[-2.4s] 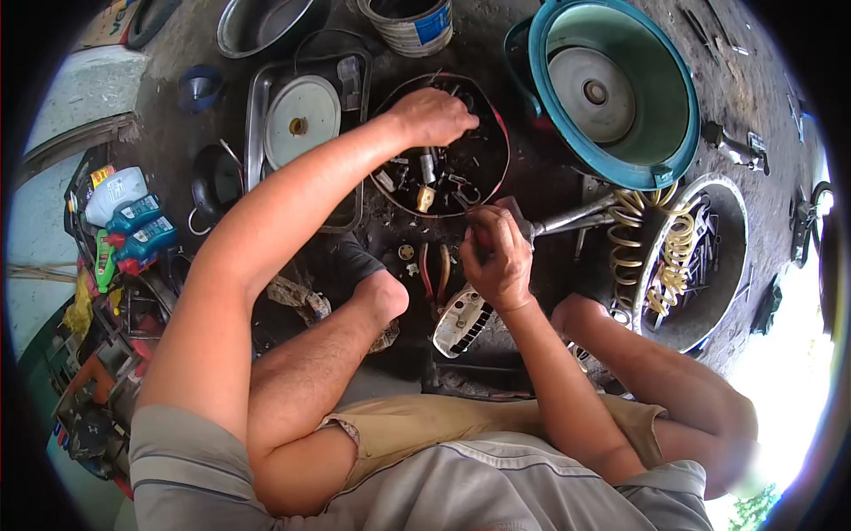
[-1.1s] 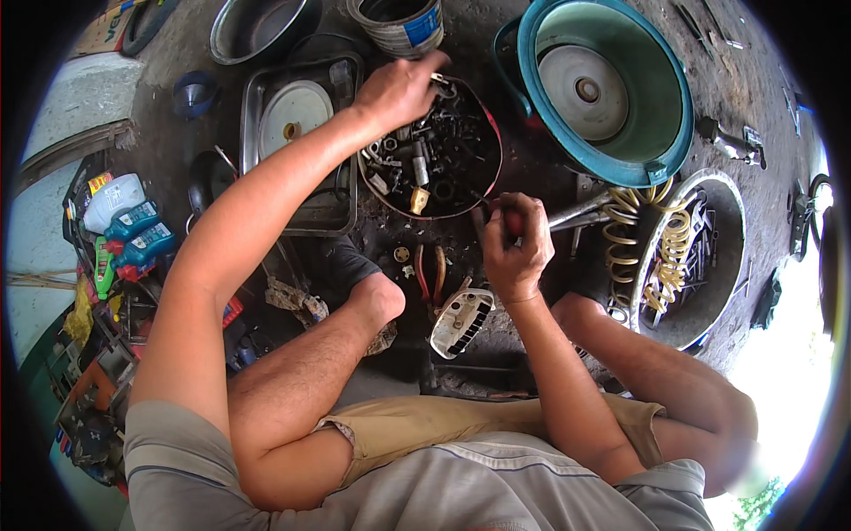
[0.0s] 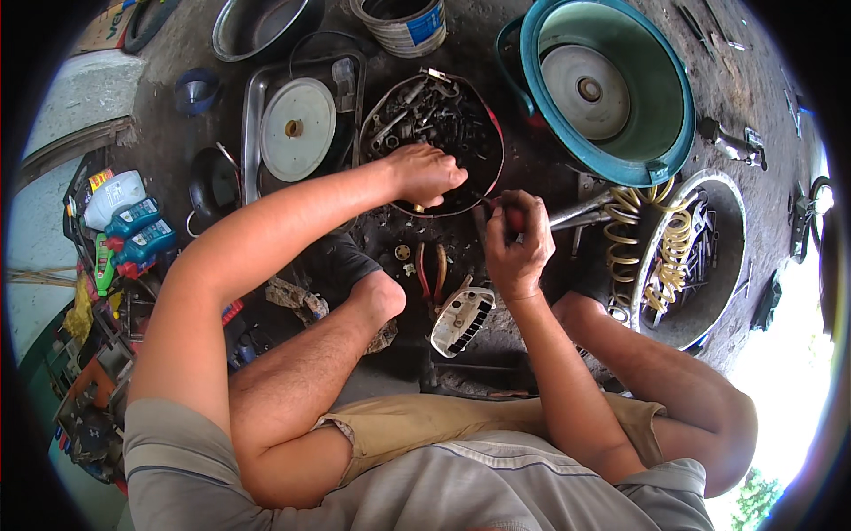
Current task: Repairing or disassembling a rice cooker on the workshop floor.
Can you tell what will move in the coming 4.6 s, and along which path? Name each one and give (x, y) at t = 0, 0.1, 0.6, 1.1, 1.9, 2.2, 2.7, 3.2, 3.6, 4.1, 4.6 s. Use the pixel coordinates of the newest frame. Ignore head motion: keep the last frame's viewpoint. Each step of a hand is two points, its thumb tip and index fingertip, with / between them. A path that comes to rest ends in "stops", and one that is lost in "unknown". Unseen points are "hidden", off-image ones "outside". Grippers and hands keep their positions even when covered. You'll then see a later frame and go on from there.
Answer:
red-handled screwdriver: (505, 215) (505, 214) (507, 214) (507, 214) (508, 201) (502, 198) (490, 198) (497, 190) (476, 187) (486, 187) (486, 186)
left hand: (436, 198)/(449, 177) (442, 188)/(454, 168) (452, 172)/(453, 149) (470, 138)/(466, 122) (418, 179)/(435, 174) (414, 182)/(432, 177) (409, 182)/(434, 176) (406, 175)/(433, 175) (395, 177)/(418, 176) (389, 183)/(414, 181) (385, 182)/(414, 182)
right hand: (501, 207)/(507, 196) (500, 208)/(506, 196) (502, 205)/(507, 195) (502, 208)/(508, 197) (497, 199)/(511, 179) (497, 202)/(506, 184) (485, 208)/(492, 193) (497, 204)/(505, 188) (476, 216)/(475, 199) (481, 214)/(482, 198) (481, 213)/(484, 198)

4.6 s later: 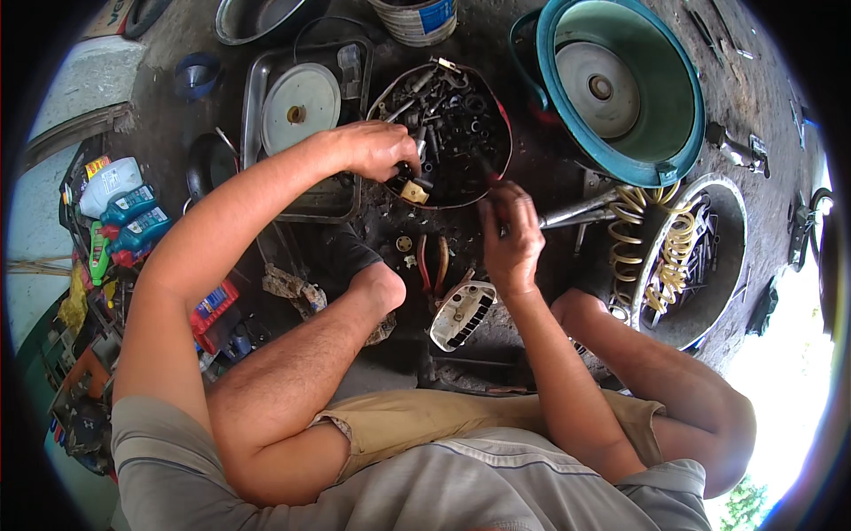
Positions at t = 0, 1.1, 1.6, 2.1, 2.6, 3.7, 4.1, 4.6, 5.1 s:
red-handled screwdriver: (493, 179) (510, 187) (510, 186) (513, 185) (547, 172) hidden (795, 163) (710, 46) (696, 32)
small screw: hidden hidden hidden (460, 126) (463, 87) hidden (705, 15) outside outside
left hand: (390, 172)/(418, 173) (449, 151)/(441, 154) (449, 150)/(443, 151) (454, 124)/(460, 130) (441, 84)/(455, 83) unknown
right hand: (487, 206)/(491, 191) (506, 200)/(515, 187) (507, 202)/(517, 187) (512, 199)/(522, 184) (570, 194)/(587, 182) unknown

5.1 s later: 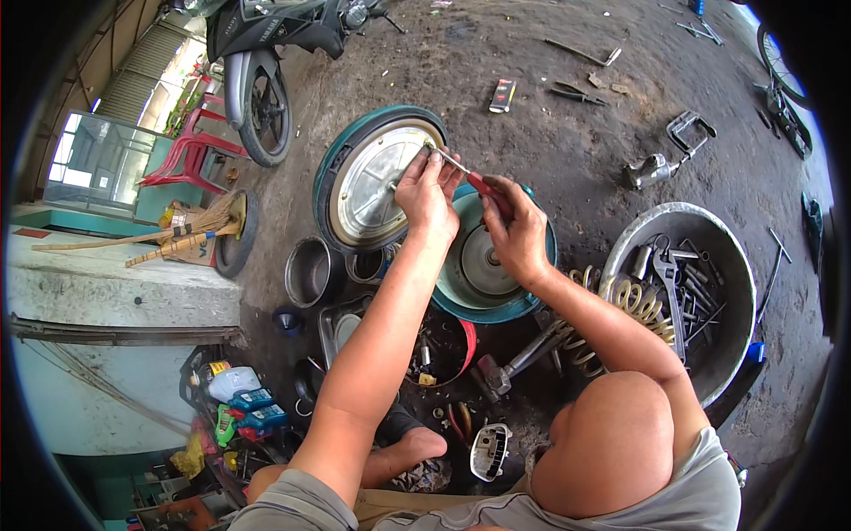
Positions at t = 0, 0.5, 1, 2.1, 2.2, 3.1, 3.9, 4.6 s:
left hand: (434, 154)/(434, 147) (432, 170)/(426, 143) (408, 143)/(405, 119) stops
right hand: (486, 204)/(489, 182) (487, 199)/(490, 173) (484, 198)/(491, 176) (469, 169)/(478, 171) (469, 173)/(483, 173) (472, 169)/(477, 170) (468, 168)/(468, 161) (469, 170)/(469, 170)

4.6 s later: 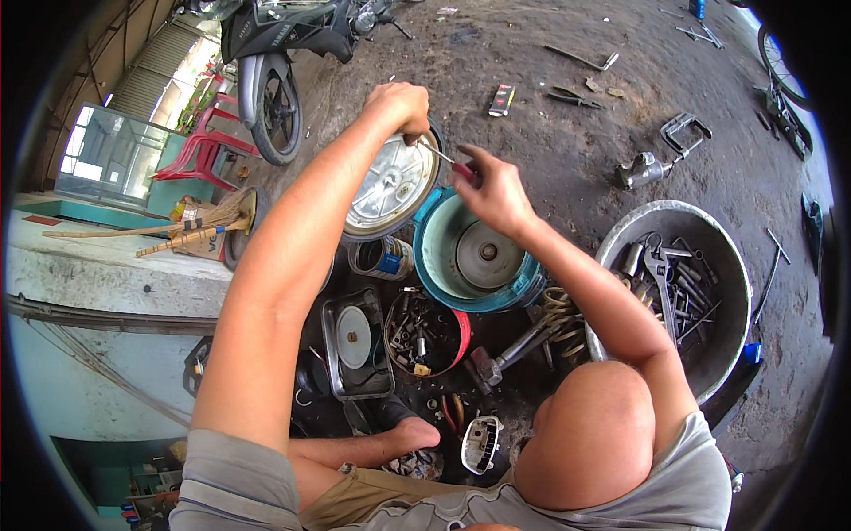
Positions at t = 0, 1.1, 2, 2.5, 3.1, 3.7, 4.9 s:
left hand: (406, 142)/(409, 121) (408, 140)/(412, 120) (411, 140)/(414, 120) (405, 139)/(409, 119) (416, 133)/(414, 111) (417, 148)/(426, 146) (419, 139)/(427, 138)
right hand: (464, 166)/(464, 167) (467, 160)/(456, 164) (465, 160)/(462, 168) (458, 157)/(460, 169) (467, 161)/(469, 158) (471, 170)/(479, 153) (478, 173)/(480, 165)

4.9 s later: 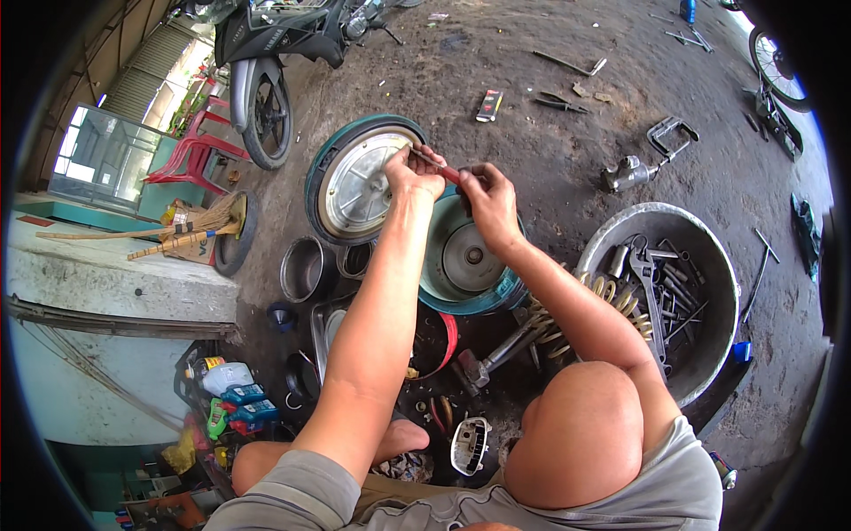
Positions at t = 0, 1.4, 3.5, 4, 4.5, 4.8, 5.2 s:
red-handled screwdriver: (449, 174) (484, 163) (543, 229) (446, 355) (443, 360) (446, 369) (441, 372)
small screw: (411, 149) (435, 137) hidden hidden hidden hidden hidden
left hand: (406, 145)/(413, 145) (407, 146)/(408, 143) (371, 347)/(369, 342) (380, 345)/(388, 349) (422, 357)/(427, 351) (440, 341)/(442, 340) (445, 341)/(447, 342)
right hand: (463, 179)/(465, 171) (493, 185)/(489, 169) (558, 204)/(553, 213) (458, 362)/(450, 344) (462, 373)/(445, 367) (466, 380)/(448, 373) (464, 382)/(448, 374)

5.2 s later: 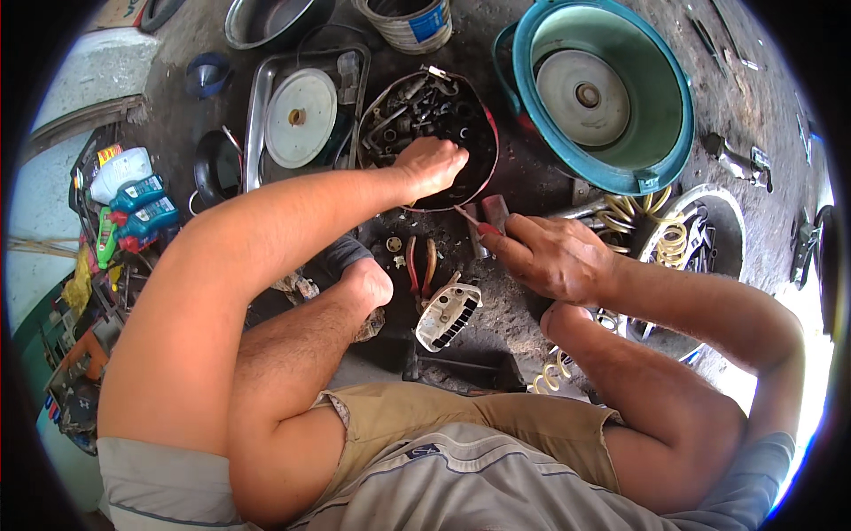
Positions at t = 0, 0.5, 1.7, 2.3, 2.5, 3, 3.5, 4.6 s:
red-handled screwdriver: (485, 230) (540, 208) (534, 206) (677, 135) (709, 131) (707, 135) (667, 104) (626, 40)
small screw: hidden (439, 158) (442, 152) (557, 42) (638, 8) (654, 9) (605, 6) outside
left hand: (452, 163)/(451, 164) (436, 154)/(441, 154) (428, 154)/(439, 150) outside/(551, 11) outside (652, 11)/(655, 5) outside/(608, 4) outside
right hand: (519, 262)/(499, 240) (562, 249)/(547, 210) (552, 244)/(536, 208) (689, 183)/(697, 145) (714, 176)/(720, 151) (705, 171)/(712, 153) (669, 134)/(667, 119) (627, 58)/(626, 46)

